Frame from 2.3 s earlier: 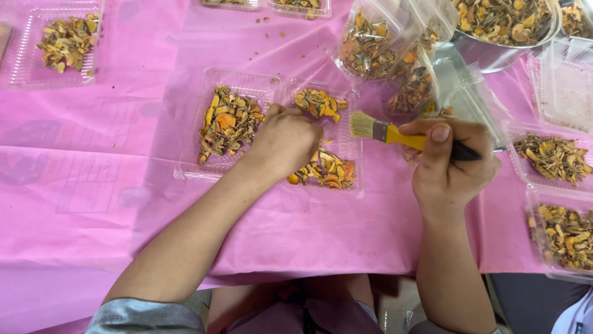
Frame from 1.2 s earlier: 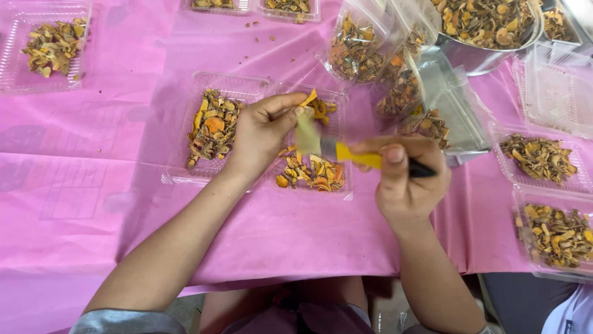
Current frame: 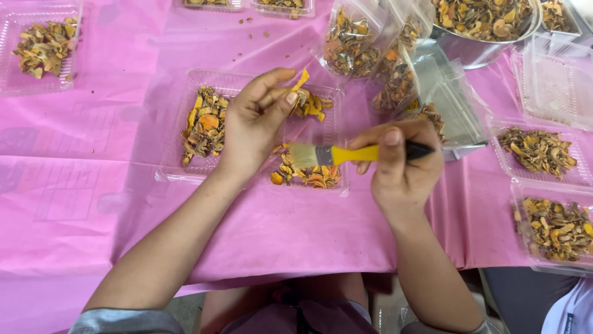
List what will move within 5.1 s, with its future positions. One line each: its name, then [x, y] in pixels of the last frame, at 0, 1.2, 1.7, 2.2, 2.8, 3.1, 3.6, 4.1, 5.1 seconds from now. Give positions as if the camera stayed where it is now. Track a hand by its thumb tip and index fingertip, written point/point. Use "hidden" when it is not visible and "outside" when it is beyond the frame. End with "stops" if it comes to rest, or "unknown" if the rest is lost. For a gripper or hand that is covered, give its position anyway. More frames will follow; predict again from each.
yellow-handled paintbrush: [361, 154] [397, 134] [366, 155] [364, 134] [376, 137] [382, 135] [378, 136] [357, 152] [396, 135]
small yellow dried root slice: hidden hidden hidden hidden hidden hidden hidden [294, 102] [303, 94]
left hand: [298, 98]/[296, 74] [298, 151]/[298, 157] [294, 119]/[299, 114] [286, 111]/[294, 100] [296, 79]/[312, 79] [295, 129]/[298, 121] [294, 155]/[292, 154] [294, 108]/[298, 99] [302, 95]/[305, 89]
right hand: [402, 131]/[394, 135] [433, 113]/[430, 122] [409, 139]/[391, 144] [422, 139]/[401, 136] [409, 127]/[406, 131] [414, 125]/[411, 128] [413, 121]/[398, 125] [397, 140]/[381, 145] [429, 125]/[422, 132]

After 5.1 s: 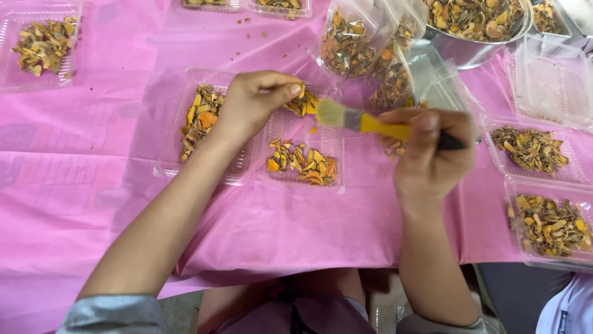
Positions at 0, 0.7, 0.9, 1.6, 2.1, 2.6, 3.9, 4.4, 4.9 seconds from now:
yellow-handled paintbrush: [389, 128] [398, 126] [390, 124] [373, 133] [374, 133] [370, 136] [366, 156] [403, 144] [388, 144]
small orange dried root slice: hidden hidden hidden hidden hidden [298, 123] [286, 97] hidden hidden
left hand: [299, 91]/[302, 85] [309, 137]/[301, 141] [312, 107]/[318, 113] [297, 88]/[298, 82] [289, 166]/[288, 155] [297, 123]/[302, 122] [288, 102]/[293, 93] [302, 142]/[275, 145] [279, 143]/[282, 148]
right hand: [421, 117]/[415, 125] [432, 110]/[427, 119] [423, 121]/[415, 125] [409, 116]/[390, 128] [405, 115]/[388, 127] [406, 133]/[406, 132] [393, 140]/[389, 146] [440, 125]/[434, 130] [419, 124]/[419, 128]

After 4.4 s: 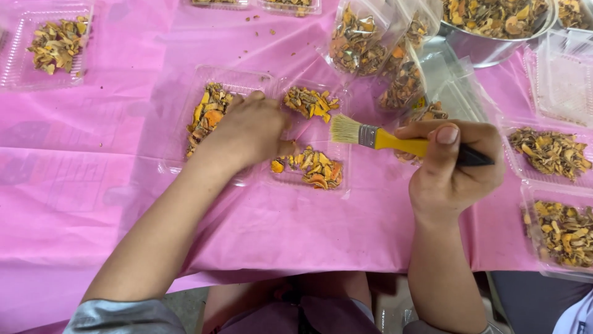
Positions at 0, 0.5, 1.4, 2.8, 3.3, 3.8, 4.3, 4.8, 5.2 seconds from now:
yellow-handled paintbrush: [410, 145] [393, 145] [364, 152] [350, 145] [375, 153] [357, 147] [399, 132] [391, 135] [384, 136]
left hand: [307, 141]/[280, 143] [284, 141]/[287, 146] [283, 117]/[296, 104] [298, 113]/[296, 87] [294, 107]/[287, 68] [295, 104]/[287, 69] [290, 93]/[310, 94] [285, 159]/[277, 147] [277, 150]/[275, 148]
right hand: [449, 126]/[443, 131] [427, 124]/[428, 129] [396, 147]/[394, 146] [393, 162]/[392, 151] [417, 155]/[409, 153] [400, 156]/[395, 147] [431, 116]/[432, 124] [421, 118]/[421, 124] [410, 117]/[412, 124]

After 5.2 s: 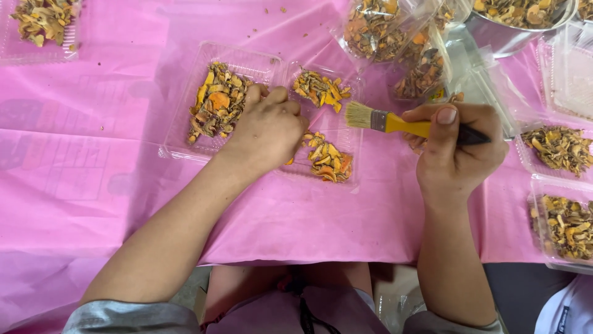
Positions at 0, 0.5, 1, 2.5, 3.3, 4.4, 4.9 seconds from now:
yellow-handled paintbrush: [415, 127] [425, 126] [430, 123] [379, 136] [409, 136] [357, 142] [447, 125]
left hand: [289, 138]/[287, 135] [322, 117]/[325, 114] [309, 129]/[303, 133] [298, 104]/[315, 74] [302, 109]/[321, 91] [290, 100]/[305, 50] [317, 76]/[341, 68]
right hand: [449, 108]/[445, 116] [480, 117]/[467, 124] [484, 124]/[477, 123] [421, 160]/[417, 154] [467, 126]/[448, 131] [394, 149]/[385, 143] [498, 117]/[483, 120]

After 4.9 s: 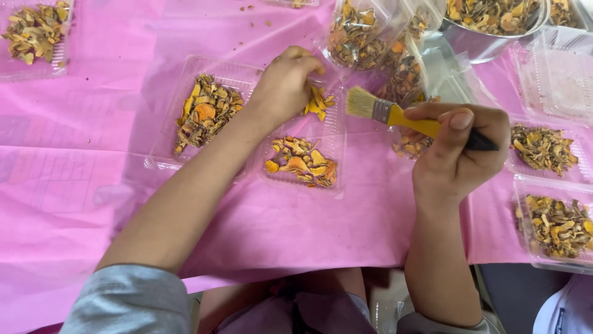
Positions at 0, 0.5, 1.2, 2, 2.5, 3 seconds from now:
yellow-handled paintbrush: [419, 123] [390, 126] [384, 132] [347, 145] [372, 133] [384, 131]
angular yellow dried root slice: hidden hidden [292, 133] [282, 86] [289, 101] [292, 113]
left hand: [301, 83]/[324, 74] [292, 151]/[285, 145] [287, 139]/[291, 140] [283, 98]/[291, 98] [293, 112]/[293, 110] [284, 119]/[300, 111]
right hand: [463, 115]/[452, 119] [420, 113]/[418, 115] [410, 117]/[408, 124] [389, 133]/[379, 137] [419, 129]/[408, 131] [431, 120]/[421, 124]

